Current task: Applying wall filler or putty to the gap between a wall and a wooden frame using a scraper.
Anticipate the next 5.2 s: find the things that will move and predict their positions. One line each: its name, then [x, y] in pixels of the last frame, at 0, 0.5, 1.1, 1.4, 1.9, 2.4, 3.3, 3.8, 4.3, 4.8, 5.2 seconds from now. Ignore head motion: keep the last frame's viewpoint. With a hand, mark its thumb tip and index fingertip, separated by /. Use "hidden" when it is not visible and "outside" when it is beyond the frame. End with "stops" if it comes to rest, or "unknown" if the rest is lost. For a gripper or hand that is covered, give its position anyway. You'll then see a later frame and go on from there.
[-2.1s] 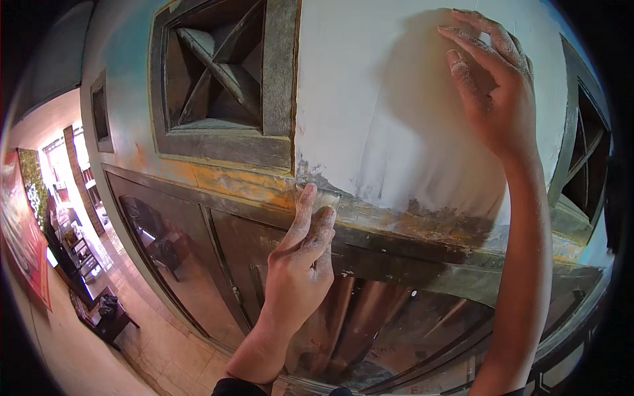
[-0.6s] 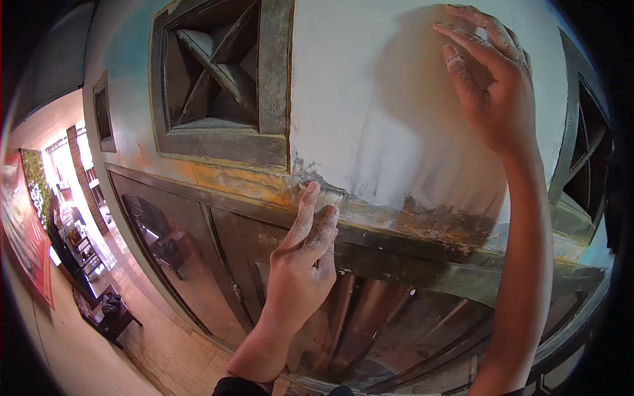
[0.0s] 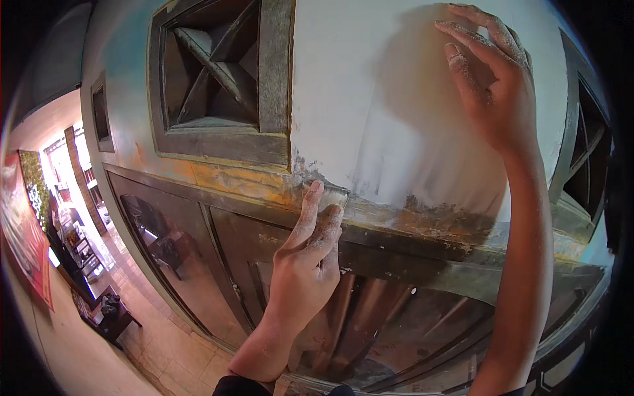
small metal putty scraper: [327, 201] [328, 203] [329, 204] [330, 207] [335, 204] [336, 210] [342, 205] [344, 208] [349, 206] [352, 206] [356, 210]
left hand: [328, 236]/[339, 211] [326, 237]/[341, 212] [333, 238]/[342, 215] [331, 243]/[343, 216] [335, 244]/[350, 214] [336, 247]/[350, 219] [341, 248]/[357, 217] [342, 252]/[359, 220] [345, 253]/[364, 218] [349, 251]/[366, 218] [354, 256]/[371, 221]

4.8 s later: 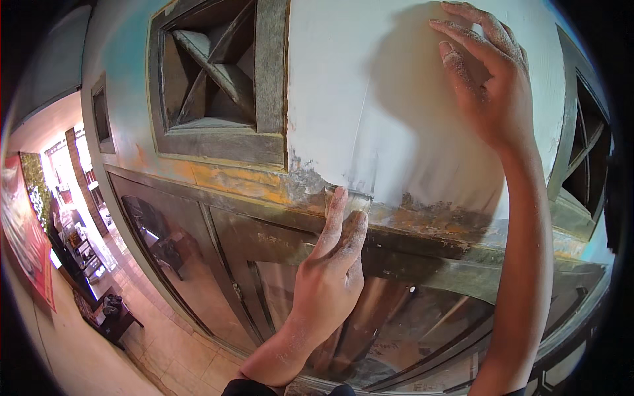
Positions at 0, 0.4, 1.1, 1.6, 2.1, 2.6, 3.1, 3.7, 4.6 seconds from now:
small metal putty scraper: [349, 205] [353, 208] [358, 213] [359, 214] [362, 209] [357, 215] [354, 214] [353, 222] [355, 215]
left hand: [346, 250]/[363, 216] [352, 254]/[368, 220] [355, 257]/[371, 220] [356, 256]/[373, 218] [361, 252]/[377, 221] [356, 254]/[374, 221] [358, 253]/[371, 224] [355, 254]/[368, 235] [358, 252]/[369, 224]

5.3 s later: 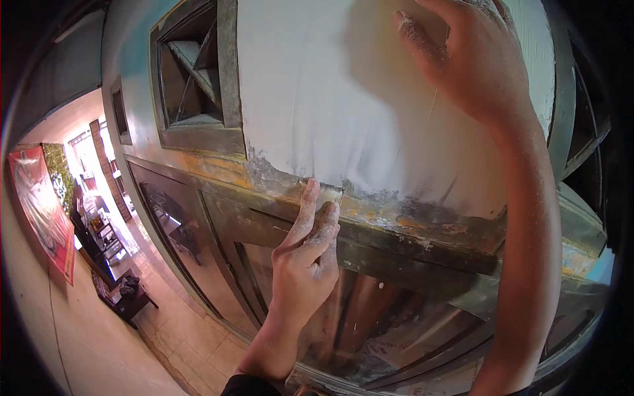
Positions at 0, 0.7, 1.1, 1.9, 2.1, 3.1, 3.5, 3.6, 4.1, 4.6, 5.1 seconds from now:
small metal putty scraper: [321, 198] [323, 199] [327, 199] [337, 207] [336, 201] [342, 201] [346, 207] [347, 205] [356, 206] [362, 199] [361, 206]
left hand: [324, 235]/[335, 207] [326, 236]/[337, 208] [332, 236]/[343, 209] [336, 244]/[351, 215] [338, 242]/[353, 213] [340, 246]/[359, 212] [347, 247]/[364, 217] [349, 245]/[364, 215] [353, 248]/[369, 217] [359, 246]/[377, 212] [357, 249]/[374, 216]

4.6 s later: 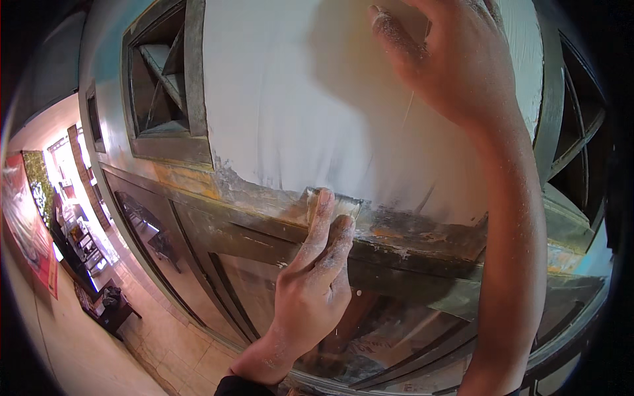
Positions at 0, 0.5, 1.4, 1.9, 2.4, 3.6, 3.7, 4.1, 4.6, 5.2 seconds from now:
small metal putty scraper: [333, 208] [333, 215] [322, 206] [319, 214] [316, 205] [313, 209] [315, 201] [314, 210] [310, 211] [301, 213]
left hand: [332, 256]/[349, 221] [330, 259]/[346, 226] [321, 252]/[336, 220] [317, 254]/[333, 224] [317, 258]/[330, 216] [312, 249]/[327, 218] [311, 244]/[326, 214] [314, 250]/[328, 220] [308, 249]/[323, 221] [306, 246]/[306, 223]

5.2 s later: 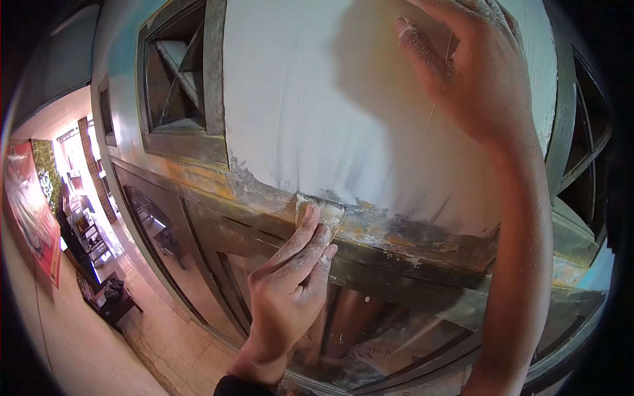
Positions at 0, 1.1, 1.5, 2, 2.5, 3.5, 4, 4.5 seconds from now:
small metal putty scraper: [319, 217] [314, 210] [314, 208] [313, 213] [314, 207] [318, 216] [318, 209] [276, 216]
left hand: [321, 250]/[324, 227] [314, 242]/[318, 220] [316, 242]/[318, 221] [313, 243]/[318, 222] [316, 241]/[318, 215] [318, 251]/[323, 227] [316, 247]/[322, 224] [284, 244]/[282, 222]
right hand: [415, 31]/outside [414, 34]/outside [415, 34]/outside [416, 33]/outside [416, 31]/outside [429, 33]/[423, 1] [438, 33]/[435, 4] [436, 22]/[433, 2]

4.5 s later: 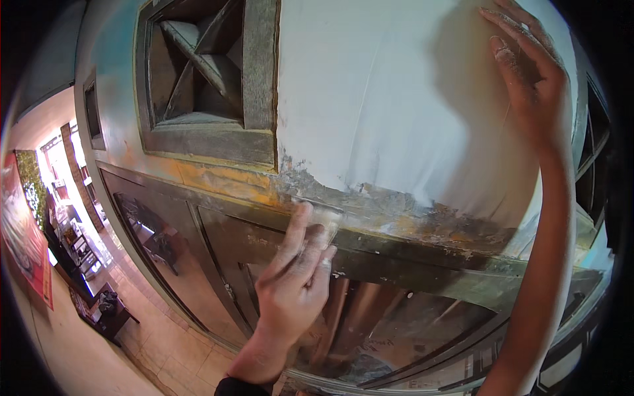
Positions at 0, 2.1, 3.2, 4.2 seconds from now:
small metal putty scraper: [317, 221] [280, 174] [278, 188] [281, 190]
left hand: [325, 250]/[326, 227] [285, 213]/[294, 181] [286, 222]/[292, 196] [291, 225]/[295, 196]
right hand: [496, 40]/[491, 20] [515, 43]/[499, 14] stops

